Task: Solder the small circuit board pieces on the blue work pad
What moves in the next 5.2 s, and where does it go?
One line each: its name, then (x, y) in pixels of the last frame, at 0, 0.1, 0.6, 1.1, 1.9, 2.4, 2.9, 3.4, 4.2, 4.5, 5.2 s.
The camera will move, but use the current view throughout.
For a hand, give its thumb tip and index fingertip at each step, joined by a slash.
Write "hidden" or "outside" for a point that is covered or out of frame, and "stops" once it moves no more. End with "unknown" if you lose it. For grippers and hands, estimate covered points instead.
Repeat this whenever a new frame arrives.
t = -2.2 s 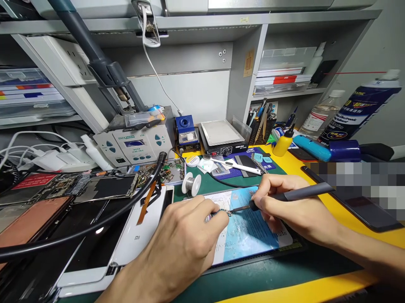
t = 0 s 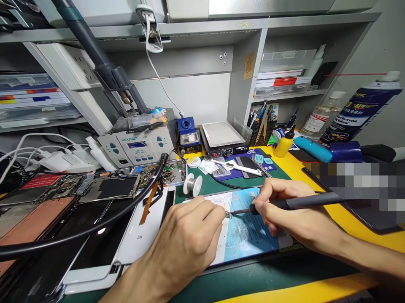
left hand: (219, 217)/(222, 226) (219, 216)/(221, 227) (219, 213)/(222, 224) (216, 214)/(217, 234) stops

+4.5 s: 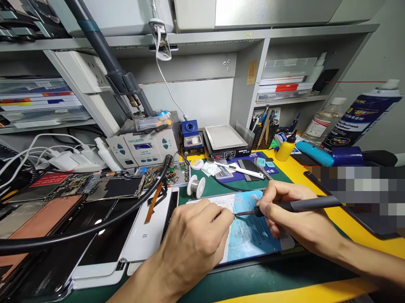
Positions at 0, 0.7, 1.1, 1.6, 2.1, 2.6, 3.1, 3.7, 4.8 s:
left hand: (224, 216)/(222, 235) (221, 218)/(222, 234) (220, 219)/(223, 233) (220, 218)/(224, 230) (220, 217)/(226, 226) (220, 218)/(224, 229) (219, 218)/(218, 237) (219, 219)/(223, 229) (217, 216)/(227, 220)

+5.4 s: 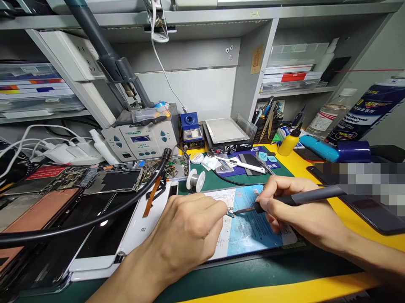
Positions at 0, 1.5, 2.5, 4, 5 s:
dark gray soldering iron: (301, 199) (298, 191) (295, 149) (194, 111) (211, 125)
round green desoldering wick spool: hidden hidden (166, 176) hidden (166, 200)
left hand: (217, 212)/(227, 216) (217, 209)/(225, 216) (171, 154)/(173, 158) (158, 150)/(163, 148) (189, 189)/(191, 187)
right hand: (257, 205)/(269, 211) (259, 197)/(270, 201) (256, 147)/(251, 150) (183, 112)/(187, 112) (216, 175)/(223, 183)

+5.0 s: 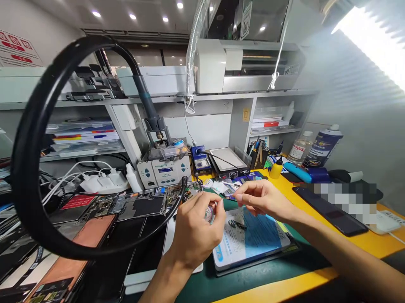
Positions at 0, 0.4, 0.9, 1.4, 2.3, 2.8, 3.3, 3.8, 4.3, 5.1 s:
round green desoldering wick spool: (208, 215) (209, 222) (204, 221) (196, 212) (201, 212) (204, 210) (211, 216) (213, 219) (214, 220) (216, 223)
metal tweezers: (261, 178) (261, 178) (261, 178) (261, 178) (281, 195) (254, 180) (234, 199) (234, 202) (234, 202) (237, 203)
left hand: (222, 206)/(222, 205) (222, 203)/(218, 215) (215, 204)/(215, 210) (204, 194)/(206, 199) (214, 191)/(212, 191) (222, 199)/(222, 204) (221, 205)/(224, 213) (223, 206)/(226, 215) (224, 207)/(227, 216) (228, 210)/(231, 220)
right hand: (235, 197)/(238, 202) (240, 203)/(241, 210) (239, 204)/(241, 212) (281, 155)/(277, 162) (259, 178)/(259, 175) (255, 186)/(247, 184) (237, 206)/(232, 207) (237, 206)/(233, 212) (237, 206)/(235, 215) (236, 206)/(244, 219)

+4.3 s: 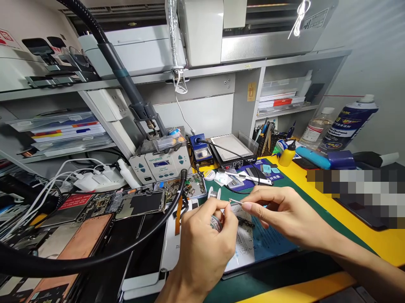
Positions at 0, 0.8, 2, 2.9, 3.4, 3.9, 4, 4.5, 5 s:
round green desoldering wick spool: (215, 223) (218, 226) (220, 246) (216, 251) (215, 254) stops
metal tweezers: (239, 203) (242, 205) (247, 214) (249, 225) (251, 231) (252, 235) (252, 235) (252, 233) (251, 230)
left hand: (227, 207)/(231, 217) (232, 210)/(237, 221) (243, 214)/(247, 228) (242, 230)/(247, 241) (245, 239)/(248, 249) (248, 243)/(250, 253) (246, 242)/(250, 252) stops
right hand: (244, 206)/(241, 214) (242, 206)/(251, 219) (250, 217)/(247, 225) (253, 230)/(248, 234) (257, 235)/(250, 238) stops

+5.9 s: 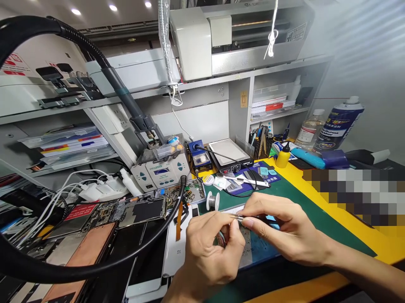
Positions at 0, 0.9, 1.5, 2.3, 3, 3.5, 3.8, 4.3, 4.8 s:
round green desoldering wick spool: (220, 239) (217, 229) (217, 251) (216, 253) (217, 252) (215, 231) stops
metal tweezers: (242, 218) (241, 215) (244, 225) (243, 228) (243, 226) (242, 219) (240, 211) stops
left hand: (235, 223)/(242, 233) (238, 218)/(240, 235) (239, 231)/(242, 241) (237, 232)/(240, 244) (238, 229)/(241, 240) (239, 221)/(243, 233) (238, 215)/(240, 231) (232, 215)/(237, 228) (233, 215)/(237, 228)
right hand: (247, 220)/(242, 225) (243, 219)/(241, 223) (247, 230)/(245, 236) (250, 232)/(245, 238) (250, 228)/(244, 236) (243, 220)/(249, 231) (243, 215)/(246, 225) (241, 218)/(243, 225) (241, 214)/(245, 224)

